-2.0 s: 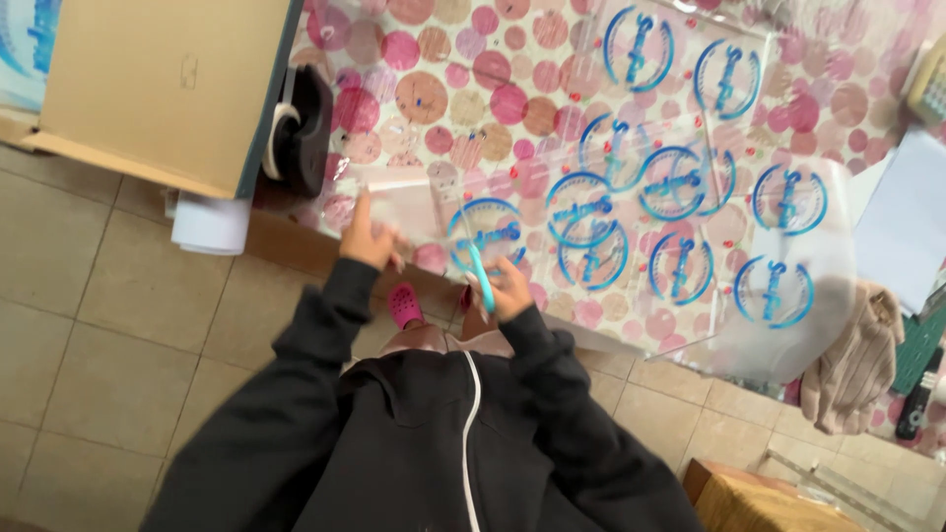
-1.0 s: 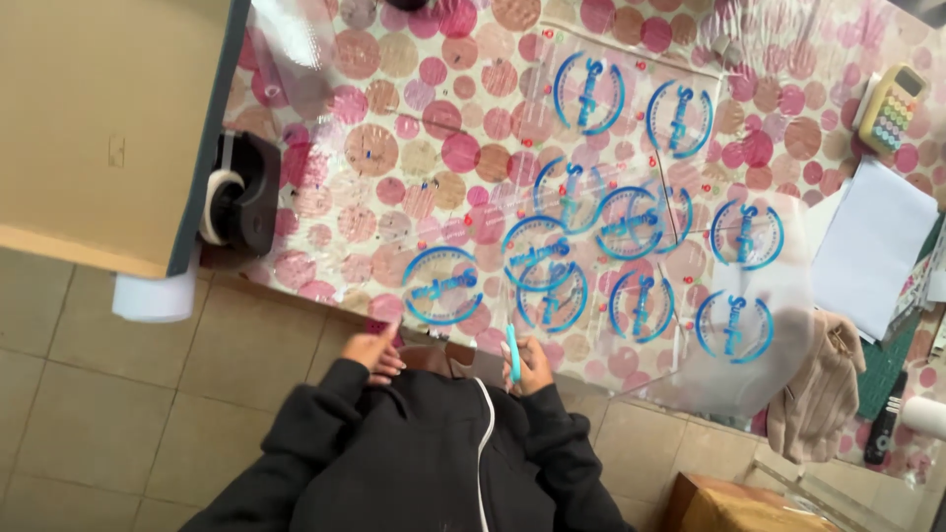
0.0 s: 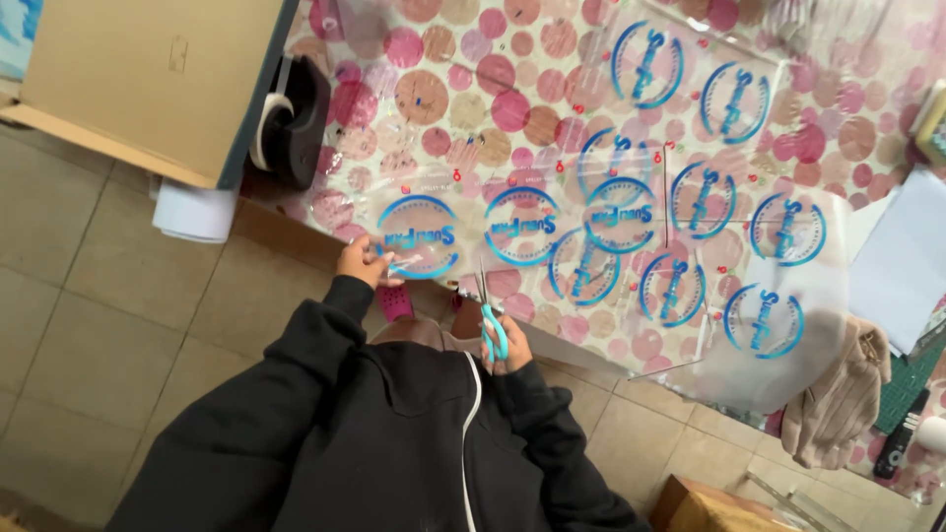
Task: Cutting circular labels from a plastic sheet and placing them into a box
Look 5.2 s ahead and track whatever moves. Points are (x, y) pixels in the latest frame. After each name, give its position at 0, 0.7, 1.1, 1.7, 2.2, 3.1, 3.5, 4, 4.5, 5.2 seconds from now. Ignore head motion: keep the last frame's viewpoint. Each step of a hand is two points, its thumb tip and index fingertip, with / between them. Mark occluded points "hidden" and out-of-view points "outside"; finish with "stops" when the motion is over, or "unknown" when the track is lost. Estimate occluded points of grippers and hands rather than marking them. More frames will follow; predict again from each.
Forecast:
turquoise-handled scissors: (488, 315) (479, 306) (481, 293) (480, 280) (482, 272) (478, 258) (479, 251) (497, 265) (540, 280) (556, 295)
clear label with blue round logo: (418, 236) (411, 244) (418, 250) (418, 253) (421, 258) (422, 266) (419, 270) (402, 282) outside outside
clear label with blue round logo: (522, 225) (516, 234) (521, 240) (523, 243) (524, 250) (527, 256) stops
clear label with blue round logo: (621, 214) (615, 222) (620, 230) (618, 236) (620, 241) (623, 250) stops
left hand: (390, 254)/(388, 244) (386, 261)/(385, 253) (388, 270)/(386, 261) (390, 271)/(387, 263) (392, 278)/(389, 268) (395, 286)/(392, 275) (394, 291)/(391, 280) (371, 295)/(372, 270) outside outside
right hand: (486, 325)/(482, 326) (471, 317)/(477, 318) (477, 301)/(479, 306) (474, 291)/(479, 295) (476, 285)/(482, 289) (471, 270)/(481, 275) (473, 256)/(482, 263) (481, 279)/(492, 275) (528, 291)/(540, 304) (545, 303)/(550, 313)

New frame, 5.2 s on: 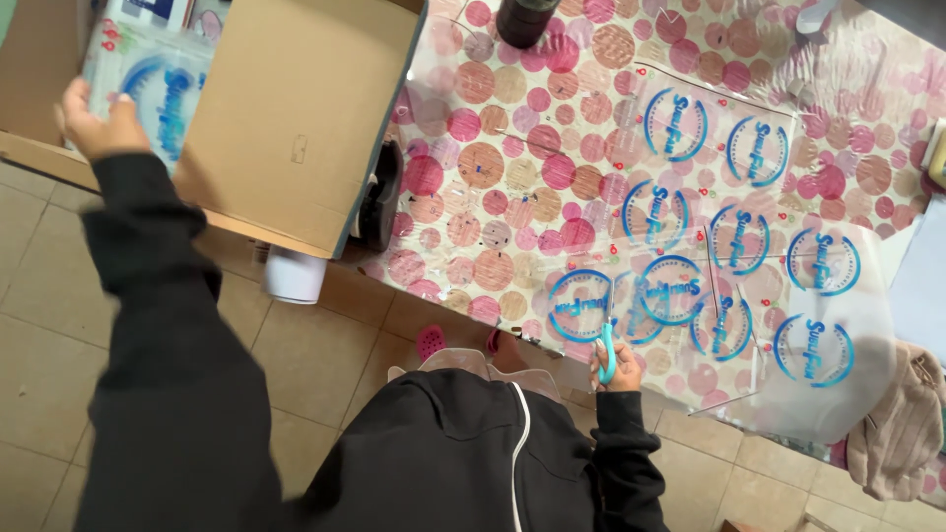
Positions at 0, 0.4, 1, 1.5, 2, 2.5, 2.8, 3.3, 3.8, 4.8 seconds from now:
turquoise-handled scissors: (608, 334) (579, 339) (572, 355) (566, 368) (535, 350) (528, 344) (526, 343) (528, 339) (529, 335) (532, 324)
clear label with blue round logo: (160, 103) (176, 127) stops
clear label with blue round logo: (582, 304) (582, 304) (585, 308) (507, 287) (469, 293) (466, 295) (462, 295) (466, 304) (470, 309) (475, 318)
clear label with blue round logo: (671, 290) (671, 290) (679, 295) (608, 282) (572, 281) (569, 282) (565, 279) (574, 292) (579, 297) (588, 312)
left hand: (137, 88)/(88, 75) (478, 352)/(473, 345) (547, 340)/(538, 337) (464, 305)/(465, 290) (429, 314)/(427, 305) (430, 314)/(431, 307) (425, 314)/(426, 307) (428, 323)/(428, 314) (431, 328)/(432, 320) (437, 338)/(438, 329)
right hand: (598, 342)/(603, 351) (566, 349)/(576, 350) (560, 368)/(571, 367) (566, 378)/(561, 377) (537, 360)/(529, 364) (528, 353)/(526, 360) (523, 356)/(526, 361) (525, 347)/(527, 352) (526, 344)/(528, 350) (526, 333)/(531, 339)

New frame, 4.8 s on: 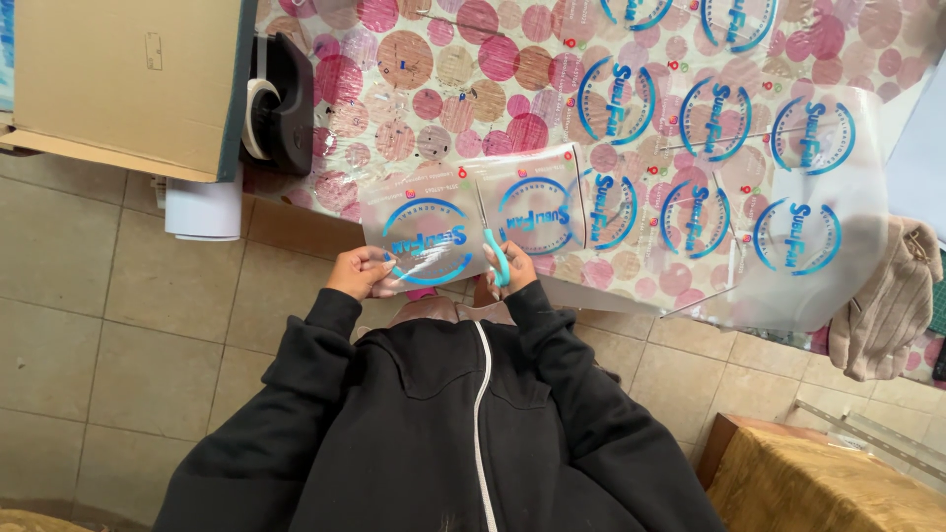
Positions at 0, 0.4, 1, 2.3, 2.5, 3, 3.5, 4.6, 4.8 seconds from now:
turquoise-handled scissors: (491, 239) (488, 234) (488, 224) (512, 231) (513, 229) (516, 232) (571, 252) (506, 266) (508, 266)
clear label with blue round logo: (426, 239) (428, 244) (430, 253) outside (15, 12) outside outside hidden hidden
clear label with blue round logo: (537, 216) (535, 219) (533, 242) (533, 242) (533, 242) (533, 242) (534, 245) (434, 201) (434, 201)
left hand: (392, 265)/(393, 256) (395, 272)/(397, 263) (396, 279)/(399, 270) (40, 41)/(11, 54) (47, 83)/(48, 81) (116, 131)/(101, 122) (513, 277)/(506, 276) (404, 215)/(400, 208) (404, 213)/(404, 209)
right hand: (485, 250)/(492, 256) (479, 247)/(491, 253) (485, 232)/(495, 240) (504, 244)/(516, 250) (503, 242)/(515, 248) (508, 242)/(517, 245) (564, 278)/(583, 256) (508, 280)/(509, 278) (507, 278)/(506, 278)

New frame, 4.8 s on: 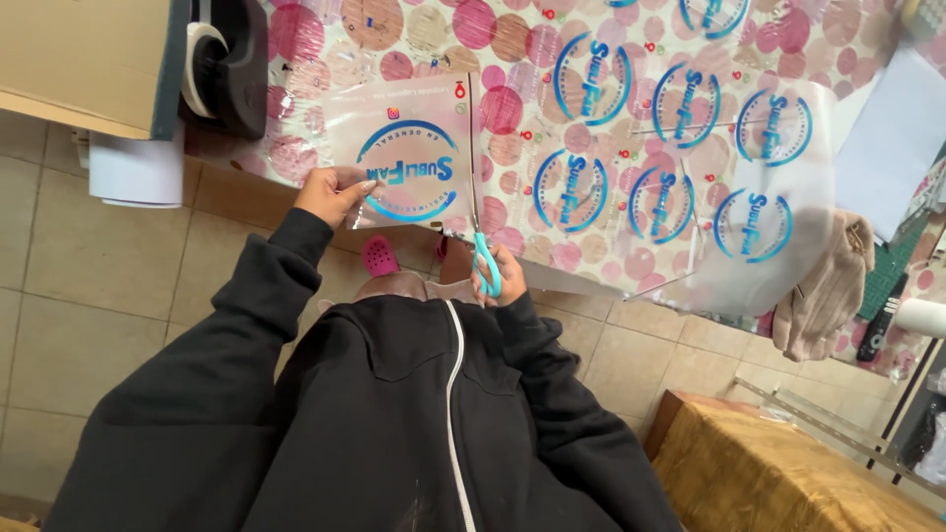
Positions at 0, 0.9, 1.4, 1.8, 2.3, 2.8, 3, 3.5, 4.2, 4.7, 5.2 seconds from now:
turquoise-handled scissors: (480, 244) (485, 244) (485, 242) (487, 238) (491, 236) (496, 232) (496, 231) (494, 231) (497, 227) (501, 229) (509, 236)
clear label with blue round logo: (406, 171) (415, 182) (417, 187) (421, 196) (428, 210) (432, 222) (432, 221) (426, 216) (422, 210) (434, 219) (437, 233)
left hand: (372, 183)/(373, 180) (380, 195)/(378, 192) (383, 201)/(380, 197) (385, 208)/(384, 203) (395, 217)/(392, 219) (396, 227)/(394, 226) (394, 226)/(393, 220) (390, 171)/(381, 129) (381, 163)/(375, 131) (389, 165)/(384, 135) (394, 180)/(389, 147)
right hand: (479, 256)/(479, 256) (479, 259)/(486, 256) (478, 261)/(487, 256) (478, 260)/(489, 254) (480, 256)/(491, 251) (486, 252)/(495, 249) (485, 253)/(495, 250) (481, 259)/(494, 251) (490, 256)/(496, 245) (491, 263)/(501, 246) (502, 259)/(508, 247)

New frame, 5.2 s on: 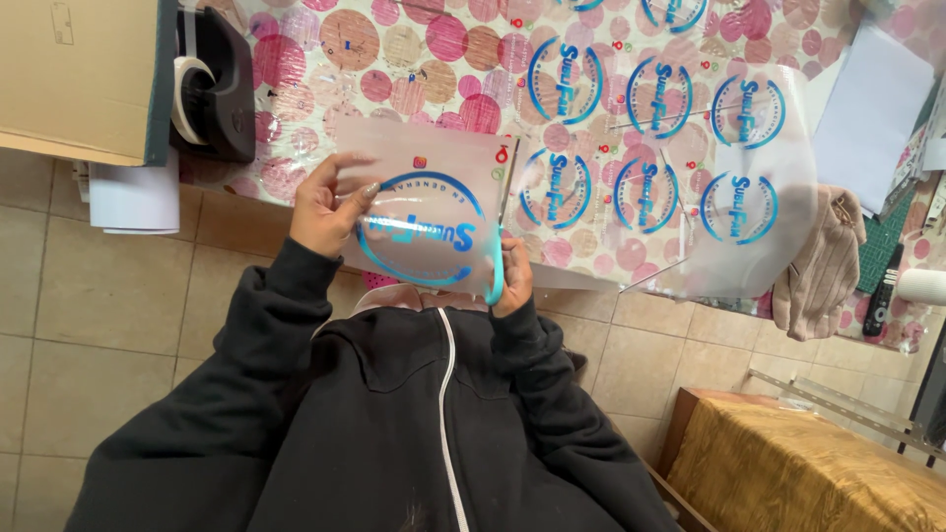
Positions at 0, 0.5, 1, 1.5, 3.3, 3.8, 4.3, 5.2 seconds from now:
turquoise-handled scissors: (498, 236) (498, 227) (488, 198) (528, 221) hidden (588, 302) (566, 326) (567, 311)
clear label with blue round logo: (420, 229) (424, 235) (377, 180) outside outside hidden hidden hidden
large plastic sheet of blue logos: (659, 98) (659, 98) (659, 98) (659, 98) (659, 98) (659, 98) (678, 97) (688, 88)
left hand: (378, 186)/(371, 155) (386, 197)/(379, 163) (344, 159)/(335, 132) outside (432, 233)/(428, 202) (481, 277)/(476, 280) (487, 284)/(462, 278) (474, 277)/(469, 278)
right hand: (493, 260)/(499, 248) (489, 251)/(499, 237) (478, 206)/(489, 201) (514, 225)/(528, 216) unknown

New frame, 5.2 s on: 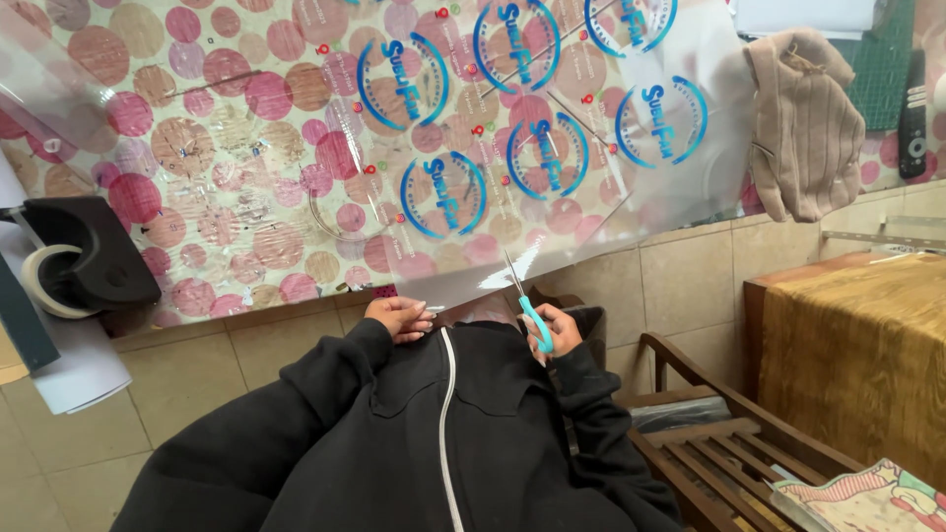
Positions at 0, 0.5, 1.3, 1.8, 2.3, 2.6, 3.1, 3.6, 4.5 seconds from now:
turquoise-handled scissors: (526, 303) (522, 300) (514, 288) (506, 275) (507, 268) (501, 265) (499, 264) (497, 256) (494, 235)
large plastic sheet of blue logos: (516, 44) (515, 52) (513, 58) (512, 59) (511, 65) (509, 67) (506, 67) (506, 70) (498, 73)
left hand: (424, 305)/(423, 305) (423, 308)/(422, 307) (421, 312)/(420, 310) (421, 313)/(419, 312) (420, 314)/(419, 313) (419, 316)/(418, 314) (418, 316)/(417, 315) (418, 319)/(417, 317) (420, 324)/(419, 321)
right hand: (526, 318)/(525, 321) (519, 315)/(521, 316) (508, 302)/(513, 301) (500, 288)/(505, 288) (509, 281)/(504, 284) (505, 281)/(500, 277) (499, 282)/(497, 276) (495, 275)/(495, 268) (494, 251)/(495, 247)

